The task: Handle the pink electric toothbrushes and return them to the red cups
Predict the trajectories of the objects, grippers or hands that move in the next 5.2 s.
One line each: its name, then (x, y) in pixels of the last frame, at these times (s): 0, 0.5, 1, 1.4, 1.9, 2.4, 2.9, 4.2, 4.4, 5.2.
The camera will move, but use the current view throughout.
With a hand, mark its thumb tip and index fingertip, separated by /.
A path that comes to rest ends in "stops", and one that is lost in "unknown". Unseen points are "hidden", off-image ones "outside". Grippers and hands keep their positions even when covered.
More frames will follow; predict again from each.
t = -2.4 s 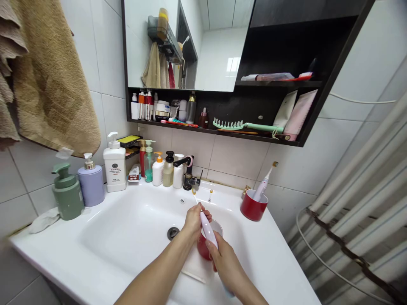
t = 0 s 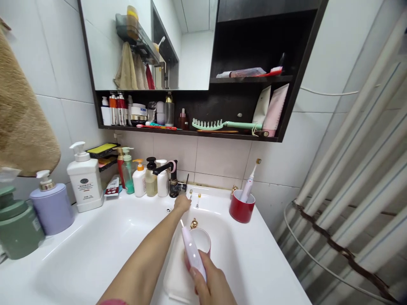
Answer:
pink and blue electric toothbrush: (196, 267) (198, 266) (201, 260) (199, 264) (200, 269) (200, 273) (203, 270) (201, 223) (208, 208) (218, 183)
red cup with gold ornament: (200, 246) (200, 246) (200, 246) (200, 246) (200, 246) (200, 246) (200, 246) (202, 253) (208, 235) (217, 200)
white brush head with yellow bristles: (198, 199) (188, 201) (175, 203) (175, 208) (175, 209) (178, 206) (184, 208) (204, 193) (212, 179) (222, 161)
left hand: (191, 201)/(187, 201) (201, 206)/(202, 205) (179, 215)/(179, 214) (181, 217)/(179, 220) (182, 216)/(179, 221) (183, 215)/(185, 223) (188, 218)/(192, 226) (193, 262)/(198, 263) (204, 238)/(207, 238) (216, 196)/(216, 185)
right hand: (192, 267)/(191, 255) (195, 266)/(193, 253) (195, 268)/(190, 261) (190, 267)/(188, 258) (190, 268)/(186, 266) (189, 267)/(186, 273) (190, 264)/(189, 268) (195, 222)/(196, 230) (204, 208)/(204, 212) (226, 204)/(231, 193)

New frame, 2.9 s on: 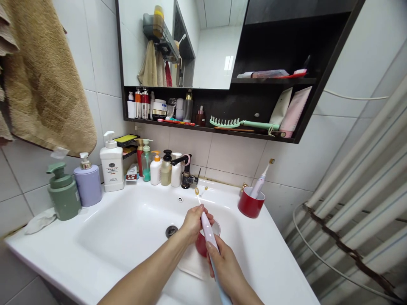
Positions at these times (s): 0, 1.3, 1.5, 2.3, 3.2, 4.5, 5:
pink and blue electric toothbrush: (213, 250) (212, 213) (219, 200) (230, 179) stops
red cup with gold ornament: (205, 241) (210, 240) (217, 225) (227, 195) stops
red cup with gold ornament: (251, 202) (251, 202) (251, 202) (255, 202) (207, 232) stops
white brush head with yellow bristles: (198, 197) (216, 186) (225, 174) (235, 158) stops
left hand: (203, 204)/(206, 211) (206, 242)/(210, 243) (216, 224)/(219, 224) (229, 189)/(229, 179) (215, 186)/(225, 217) unknown
right hand: (207, 239)/(204, 243) (209, 209)/(208, 216) (217, 198)/(216, 202) (238, 196)/(243, 188) (244, 189)/(243, 209) unknown

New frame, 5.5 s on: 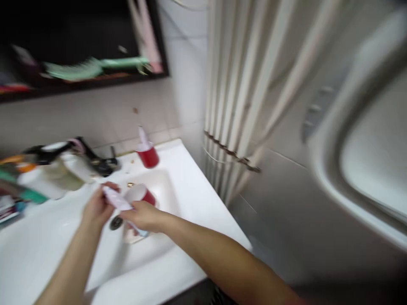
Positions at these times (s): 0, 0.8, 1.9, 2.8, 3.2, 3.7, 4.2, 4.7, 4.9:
pink electric toothbrush: (124, 208) (113, 217) (117, 203) (112, 220) (112, 220) (116, 213) (115, 217) (111, 187) (118, 176)
white brush head with yellow bristles: (132, 165) (132, 165) (132, 165) (100, 178) (98, 178) (97, 175) (99, 174) (107, 135) (111, 138)
white brush head with tan bristles: hidden (86, 184) (114, 171) (128, 167) stops
left hand: (108, 183)/(118, 185) (91, 189)/(94, 188) (119, 174)/(115, 175) (97, 180)/(97, 184) (98, 180)/(99, 184) (102, 180)/(106, 183) (108, 179)/(109, 183) (112, 187)/(115, 182) (126, 211)/(133, 203)
right hand: (121, 218)/(124, 221) (113, 219)/(117, 224) (118, 209)/(122, 211) (109, 216)/(118, 221) (111, 216)/(118, 223) (113, 214)/(120, 216) (110, 210)/(117, 218) (110, 180)/(116, 182) (117, 174)/(122, 173)

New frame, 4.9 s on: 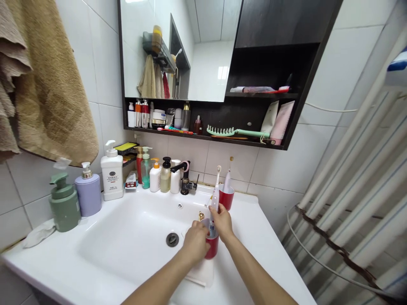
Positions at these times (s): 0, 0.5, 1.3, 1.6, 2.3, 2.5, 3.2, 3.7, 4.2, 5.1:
pink and blue electric toothbrush: (227, 183) (227, 183) (229, 182) (229, 186) (218, 216) (227, 237) (211, 243) (209, 244) (213, 237) (219, 234)
pink electric toothbrush: (214, 208) (240, 210) (249, 188) (250, 185) (248, 190) stops
red cup with gold ornament: (226, 197) (226, 197) (229, 197) (226, 203) (207, 241) stops
red cup with gold ornament: (209, 241) (236, 234) (244, 208) stops
white brush head with yellow bristles: (218, 175) (249, 184) (253, 170) stops
white brush head with yellow bristles: (231, 164) (231, 164) (232, 164) (233, 166) (233, 182) (214, 187) (194, 200) (189, 201) (197, 192) hidden
left hand: (204, 243)/(210, 239) (237, 236)/(238, 233) (229, 199)/(231, 190) (225, 201)/(224, 198) (204, 248)/(204, 242) (206, 228)/(205, 220) (199, 208)/(198, 211) (196, 208)/(195, 210) (199, 199)/(201, 201) (208, 200)/(207, 200)
right hand: (211, 205)/(211, 205) (235, 208)/(234, 213) (247, 189)/(248, 189) (235, 188)/(238, 181) (217, 208)/(217, 211) (216, 222)/(214, 218) (208, 241)/(203, 239) (207, 243)/(201, 243) (213, 241)/(210, 231) (218, 237)/(215, 227)

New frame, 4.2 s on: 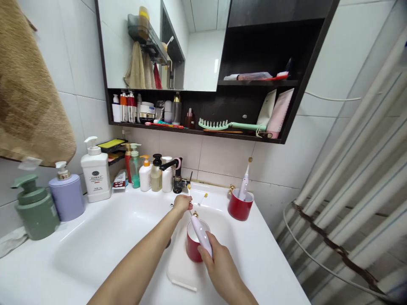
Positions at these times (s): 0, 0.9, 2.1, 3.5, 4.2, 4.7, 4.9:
pink and blue electric toothbrush: (203, 241) (210, 238) (205, 257) (204, 257) (199, 252) stops
white brush head with tan bristles: (204, 197) hidden (188, 197) (185, 194) (182, 194) (184, 191) (185, 191)
left hand: (191, 198)/(193, 201) (200, 199)/(199, 199) (195, 206)/(195, 208) (191, 203)/(193, 204) (186, 200)/(189, 202) (189, 200)/(191, 202) (190, 200)/(191, 203)
right hand: (203, 246)/(201, 234) (208, 241)/(206, 230) (199, 245)/(193, 245) (199, 247)/(196, 251) (194, 248)/(192, 251) (194, 246)/(194, 256) (195, 245)/(194, 255)

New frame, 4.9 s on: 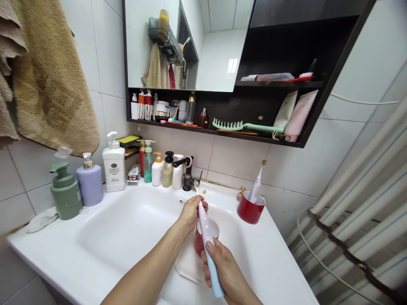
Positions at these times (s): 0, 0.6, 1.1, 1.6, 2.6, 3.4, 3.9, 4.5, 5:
pink and blue electric toothbrush: (209, 247) (210, 246) (212, 214) (227, 188) (228, 180) stops
pink electric toothbrush: (256, 190) (256, 190) (256, 190) (256, 190) hidden (258, 185) (256, 212) (206, 216) (215, 232)
red cup with gold ornament: (204, 240) (204, 240) (207, 242) (225, 210) (226, 196) stops
red cup with gold ornament: (251, 208) (251, 208) (251, 208) (251, 208) (251, 208) (248, 209) (245, 232) (205, 244) (203, 240)
white brush head with yellow bristles: (262, 168) (262, 168) (262, 168) (262, 168) hidden (262, 167) (265, 179) (211, 185) (203, 187)
white brush head with tan bristles: (197, 188) (203, 187) (218, 183) (232, 165) (232, 159) stops
left hand: (202, 197)/(202, 200) (206, 198)/(210, 202) (204, 248)/(210, 246) (222, 212)/(226, 213) (236, 184)/(217, 157) (211, 183)/(218, 210) (220, 214)/(218, 218) (210, 211)/(209, 207) (209, 205)/(208, 210)
right hand: (207, 240)/(205, 249) (209, 234)/(205, 245) (209, 213)/(208, 218) (225, 191)/(225, 190) (244, 184)/(263, 163) (243, 191)/(244, 197) (244, 232)/(246, 232) (206, 244)/(204, 241) (213, 238)/(211, 227)

